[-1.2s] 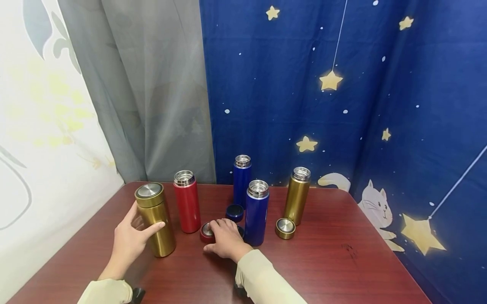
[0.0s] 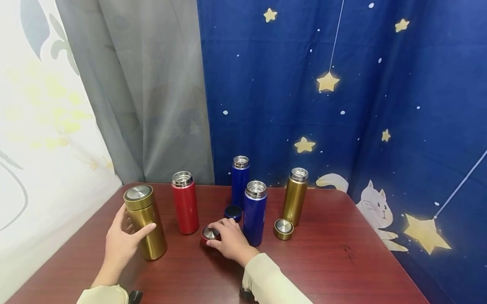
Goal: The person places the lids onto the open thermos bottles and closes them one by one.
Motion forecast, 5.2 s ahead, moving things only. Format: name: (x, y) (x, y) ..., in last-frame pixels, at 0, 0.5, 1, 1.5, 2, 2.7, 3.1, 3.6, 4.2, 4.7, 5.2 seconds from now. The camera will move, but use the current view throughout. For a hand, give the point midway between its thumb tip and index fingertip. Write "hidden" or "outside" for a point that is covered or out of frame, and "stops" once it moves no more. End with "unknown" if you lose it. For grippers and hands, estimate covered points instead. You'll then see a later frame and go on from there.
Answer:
red thermos lid: (210, 236) (209, 234) (210, 231) (213, 228) (214, 225) (216, 222) (216, 220) (214, 216) (214, 212) (213, 208) (215, 204)
left hand: (135, 211) (125, 218) (142, 225) (161, 224) (174, 222) (176, 215) (177, 209) (178, 198) (177, 197) (178, 198) (183, 202)
right hand: (203, 236) (201, 235) (202, 232) (205, 229) (206, 225) (208, 221) (209, 218) (207, 215) (206, 211) (206, 209) (208, 206)

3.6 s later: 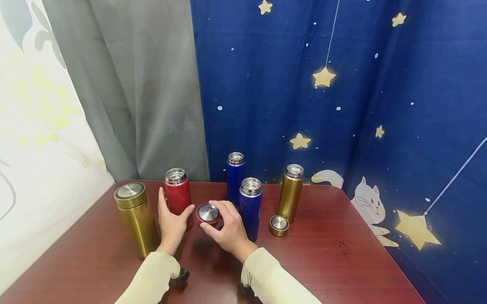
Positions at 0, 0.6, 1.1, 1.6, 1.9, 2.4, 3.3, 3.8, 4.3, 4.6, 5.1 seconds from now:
red thermos lid: (208, 215) (208, 210) (207, 207) (209, 202) (211, 200) (208, 197) (205, 190) (202, 187) (198, 187) (196, 189) (197, 192)
red thermos bottle: (180, 200) (179, 200) (180, 202) (184, 205) (185, 208) (188, 211) (193, 216) (196, 218) (198, 220) stops
left hand: (171, 196) (171, 195) (172, 196) (176, 200) (179, 201) (183, 204) (190, 208) (193, 210) (195, 212) stops
right hand: (201, 213) (200, 209) (199, 207) (202, 204) (204, 202) (203, 198) (201, 190) (197, 188) (191, 187) (187, 188) (190, 192)

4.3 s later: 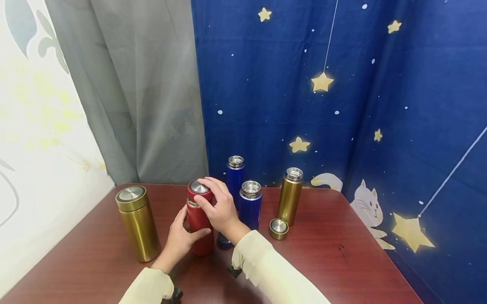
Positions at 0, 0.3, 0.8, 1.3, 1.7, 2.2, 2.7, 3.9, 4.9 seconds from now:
left hand: (196, 215) (197, 215) (198, 216) (195, 204) stops
right hand: (192, 189) (188, 191) (191, 195) (192, 196) (192, 196) (189, 197) (192, 193) (209, 195) (195, 196)

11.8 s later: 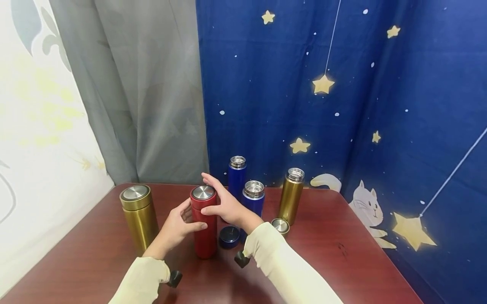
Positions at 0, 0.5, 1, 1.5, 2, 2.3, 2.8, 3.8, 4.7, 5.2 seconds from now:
red thermos lid: (203, 195) (203, 196) (202, 196) (203, 196) (203, 197) (203, 196) (203, 194) (199, 188) (193, 182) (191, 179)
red thermos bottle: (205, 227) (205, 228) (205, 229) (205, 229) (205, 229) (205, 229) (205, 228) (201, 219) (196, 211) (194, 208)
left hand: (199, 209) (199, 209) (199, 209) (199, 210) (199, 209) (199, 208) (197, 207) (193, 201) (187, 195) (185, 192)
right hand: (196, 191) (194, 198) (191, 199) (192, 197) (193, 197) (193, 197) (196, 195) (207, 208) (205, 228) (205, 237)

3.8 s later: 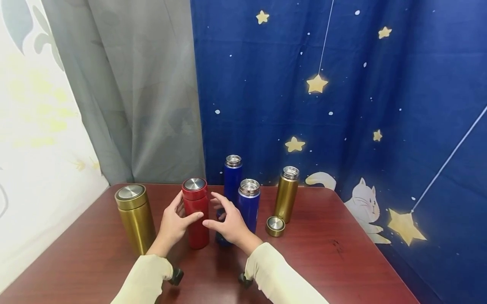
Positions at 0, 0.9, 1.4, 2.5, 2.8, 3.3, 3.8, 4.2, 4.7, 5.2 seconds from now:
red thermos lid: (195, 187) (189, 181) (187, 178) (182, 174) stops
red thermos bottle: (197, 218) (192, 210) (190, 207) (186, 202) stops
dark blue thermos lid: (222, 239) (222, 239) (222, 239) hidden hidden (223, 250) (227, 252) (231, 255) (234, 257) (239, 259)
left hand: (189, 200) (183, 194) (181, 192) (177, 187) (176, 186) (176, 187) (176, 187) (175, 187) (173, 187) (171, 199)
right hand: (203, 207) (201, 226) (201, 236) (203, 248) (204, 250) (213, 251) (220, 249) (221, 253) (221, 257) (227, 261)

